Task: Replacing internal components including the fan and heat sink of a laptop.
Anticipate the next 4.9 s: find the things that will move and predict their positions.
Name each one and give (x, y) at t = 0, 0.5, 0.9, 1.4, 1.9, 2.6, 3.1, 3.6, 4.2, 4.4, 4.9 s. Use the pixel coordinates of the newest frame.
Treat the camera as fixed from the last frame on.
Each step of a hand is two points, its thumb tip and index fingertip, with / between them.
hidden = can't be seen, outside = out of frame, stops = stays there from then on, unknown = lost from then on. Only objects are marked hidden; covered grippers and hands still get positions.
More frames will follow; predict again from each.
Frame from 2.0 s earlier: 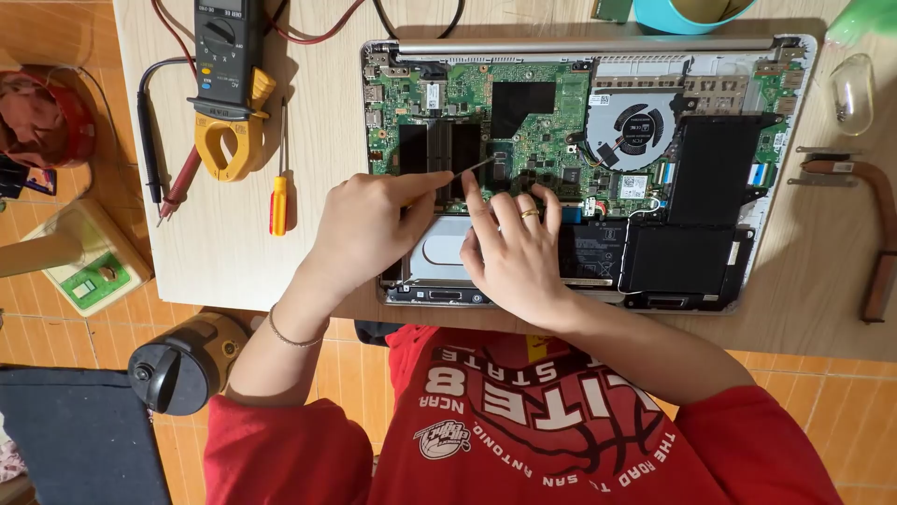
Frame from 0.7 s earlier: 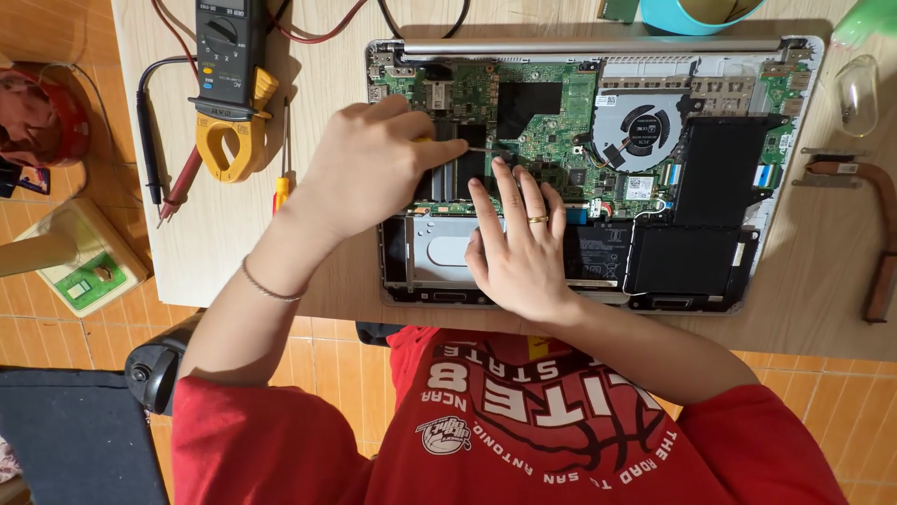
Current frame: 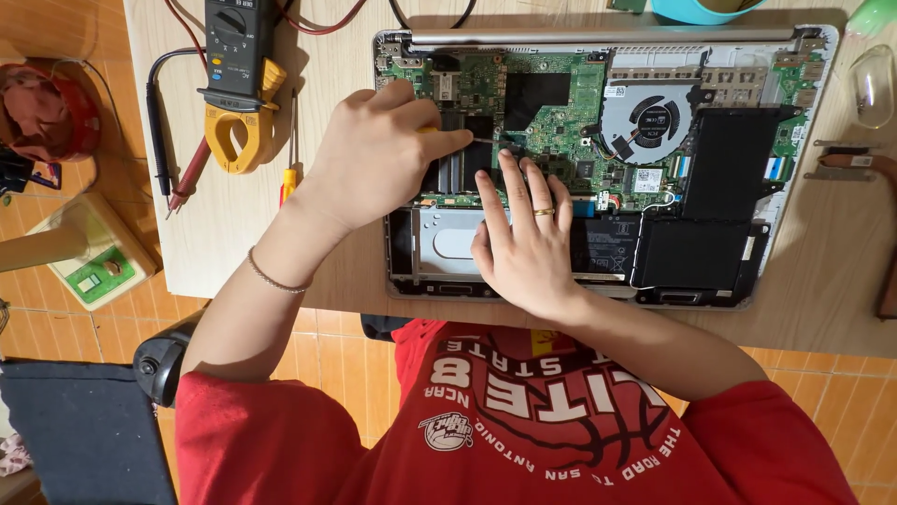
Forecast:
yellow and black screwdriver: (455, 135) (462, 135) (474, 184) (484, 196) (485, 194) (484, 191) (475, 182) (350, 176) (338, 143) (350, 162) (350, 162)
yellow and red screwdriver: (293, 164) (293, 164) (293, 164) (293, 164) (293, 164) (293, 164) (293, 164) (293, 164) (293, 164) (283, 181) (300, 200)
left hand: (427, 148)/(465, 134) (437, 146)/(472, 131) (454, 229)/(464, 186) (471, 240)/(483, 190) (479, 238)/(482, 187) (478, 225)/(482, 186) (468, 222)/(470, 181) (355, 205)/(350, 166) (338, 179)/(319, 137) (312, 213)/(286, 177) (284, 228)/(251, 190)
right hand: (486, 226)/(485, 176) (486, 227)/(485, 177) (488, 226)/(520, 157) (495, 212)/(521, 155) (497, 211)/(520, 151) (493, 215)/(520, 152) (484, 218)/(520, 148) (488, 214)/(496, 150) (639, 241)/(633, 237) (670, 242)/(670, 240) (670, 239)/(676, 230)

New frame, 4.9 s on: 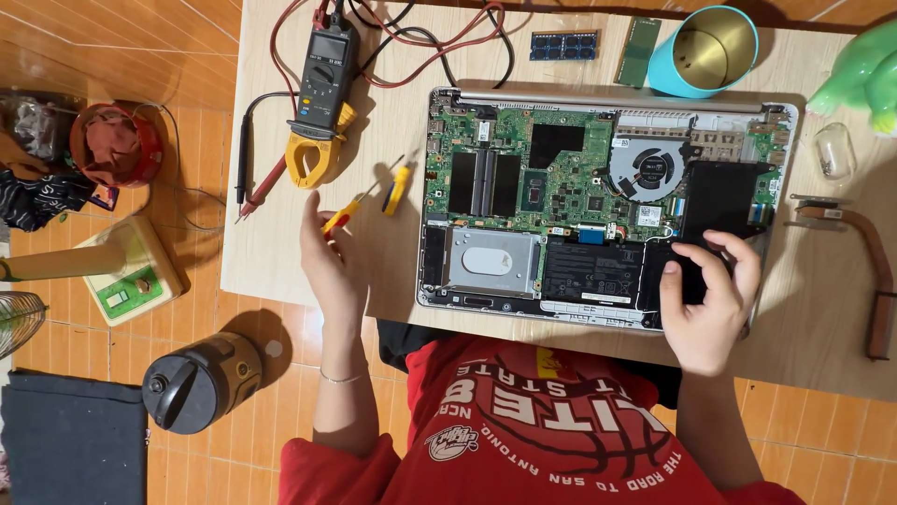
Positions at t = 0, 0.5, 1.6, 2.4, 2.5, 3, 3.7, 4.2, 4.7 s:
yellow and red screwdriver: (355, 205) (479, 208) hidden hidden hidden hidden hidden hidden hidden
left hand: (335, 229)/(314, 194) (468, 215)/(461, 201) (560, 171)/(564, 160) (571, 177)/(571, 166) (585, 166)/(582, 155) (576, 174)/(577, 161) (615, 172)/(633, 149) (612, 164)/(614, 143) (616, 166)/(612, 159)
right hand: (671, 263)/(676, 255) (677, 214)/(671, 198) (610, 203)/(604, 174) (608, 206)/(603, 175) (605, 208)/(606, 184) (600, 225)/(608, 189) (605, 226)/(606, 196) (602, 222)/(605, 195) (599, 221)/(603, 196)

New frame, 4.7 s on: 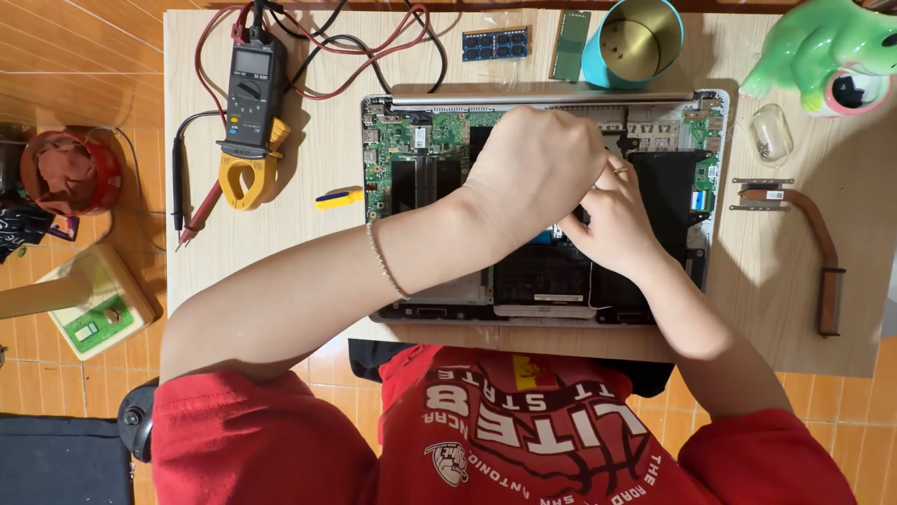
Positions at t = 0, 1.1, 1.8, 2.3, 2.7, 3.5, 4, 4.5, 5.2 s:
yellow and red screwdriver: hidden hidden hidden hidden hidden (476, 189) (488, 158) (573, 83) (613, 95)
left hand: (556, 164)/(553, 158) (553, 176)/(565, 152) (541, 166)/(551, 140) (547, 170)/(550, 162) (522, 153)/(484, 153) (468, 206)/(466, 179) (472, 176)/(474, 150) (564, 97)/(561, 66) (591, 119)/(613, 100)
right hand: (553, 218)/(554, 193) (552, 221)/(555, 193) (550, 219)/(551, 187) (550, 216)/(552, 187) (551, 206)/(543, 174) (566, 176)/(561, 153) (574, 181)/(566, 165) (624, 156)/(618, 138) (653, 144)/(650, 128)

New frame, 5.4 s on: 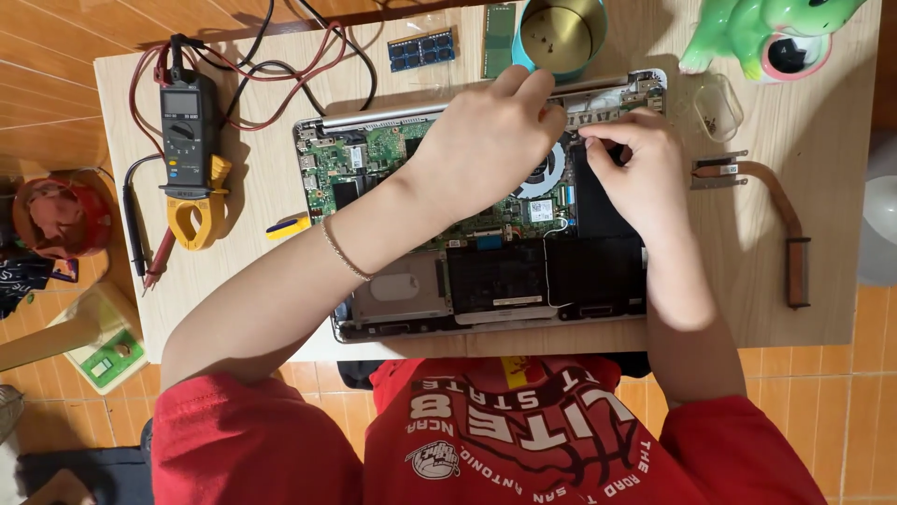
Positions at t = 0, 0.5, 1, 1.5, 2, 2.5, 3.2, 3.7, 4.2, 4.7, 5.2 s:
yellow and red screwdriver: hidden hidden hidden hidden hidden hidden hidden hidden hidden (460, 147) (391, 168)
left hand: (527, 136)/(528, 125) (593, 145)/(602, 122) (606, 132)/(637, 107) (603, 118)/(609, 96) (591, 121)/(590, 124) (586, 115)/(602, 95) (582, 121)/(579, 120) (588, 136)/(599, 122) (557, 108)/(551, 106) (438, 118)/(431, 120) (354, 141)/(377, 146)
right hand: (591, 143)/(585, 128) (591, 142)/(604, 132) (589, 137)/(603, 124) (588, 138)/(601, 134) (584, 152)/(602, 141) (578, 151)/(596, 144) (579, 151)/(594, 141) (576, 142)/(596, 133) (579, 142)/(583, 126) (581, 134)/(588, 121) (584, 125)/(590, 112)

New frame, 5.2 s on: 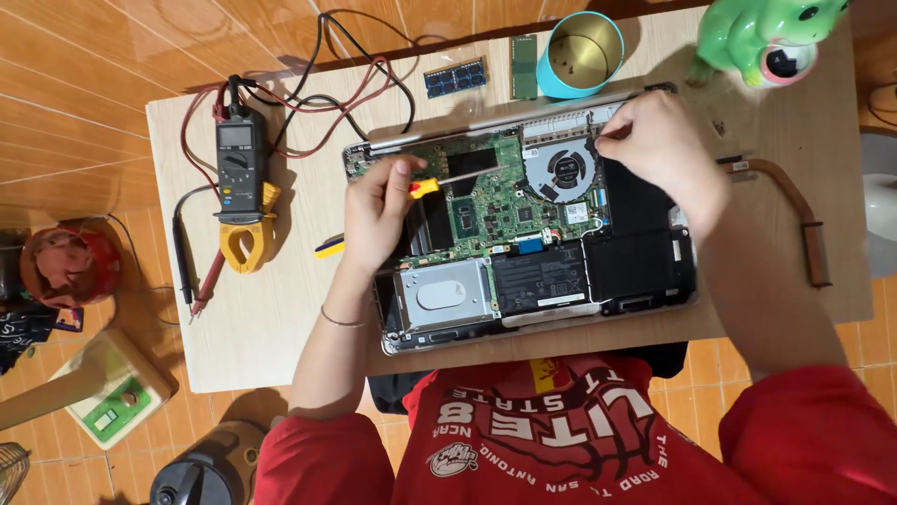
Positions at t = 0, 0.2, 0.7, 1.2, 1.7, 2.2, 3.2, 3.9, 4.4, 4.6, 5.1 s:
yellow and black screwdriver: (332, 245) (332, 245) (332, 245) (332, 245) (332, 245) (332, 245) (338, 253) (465, 281) (505, 260) (509, 252) (517, 246)
yellow and red screwdriver: (440, 184) (443, 192) (434, 185) (433, 186) (435, 187) (333, 156) (293, 251) stops
left hand: (404, 163)/(421, 168) (409, 170)/(422, 175) (399, 166)/(415, 171) (401, 169)/(415, 172) (400, 169)/(415, 174) (319, 184)/(324, 157) (340, 264)/(336, 247) (461, 304)/(455, 270) (502, 277)/(493, 252) (512, 260)/(490, 278) (556, 271)/(539, 275)
right hand: (601, 144)/(605, 133) (599, 149)/(604, 136) (604, 153)/(610, 139) (592, 64)/(599, 52) (596, 63)/(598, 52) (656, 124)/(617, 111) (602, 159)/(594, 154) (602, 165)/(600, 149) (600, 167)/(599, 157) stops

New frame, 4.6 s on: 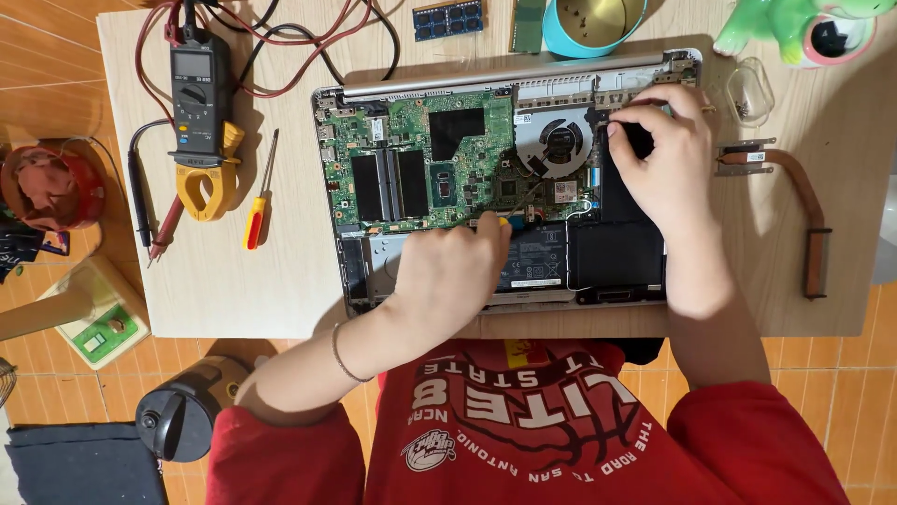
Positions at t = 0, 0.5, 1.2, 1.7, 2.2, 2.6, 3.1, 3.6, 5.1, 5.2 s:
yellow and black screwdriver: (505, 220) (515, 214) (527, 206) (510, 247) (506, 171) (554, 147) (430, 172) (424, 141) (465, 201) (466, 199)
silver laptop cooling fan: (554, 142) (554, 142) (554, 142) (554, 142) (553, 157) (561, 164) (475, 156) (469, 156) (572, 146) (571, 147)
left hand: (507, 231)/(481, 249) (554, 246)/(535, 248) (520, 249)/(518, 203) (495, 279)/(496, 244) (520, 183)/(520, 158) (569, 158)/(553, 132) (476, 198)/(462, 164) (440, 169)/(452, 113) (463, 206)/(469, 191) (464, 204)/(470, 191)
right hand: (618, 130)/(619, 124) (617, 130)/(619, 122) (614, 129)/(621, 117) (614, 128)/(623, 115) (606, 143)/(613, 127) (605, 160)/(613, 146) (572, 179)/(573, 164) (562, 189)/(553, 164) (586, 144)/(591, 122) (585, 146)/(591, 121)

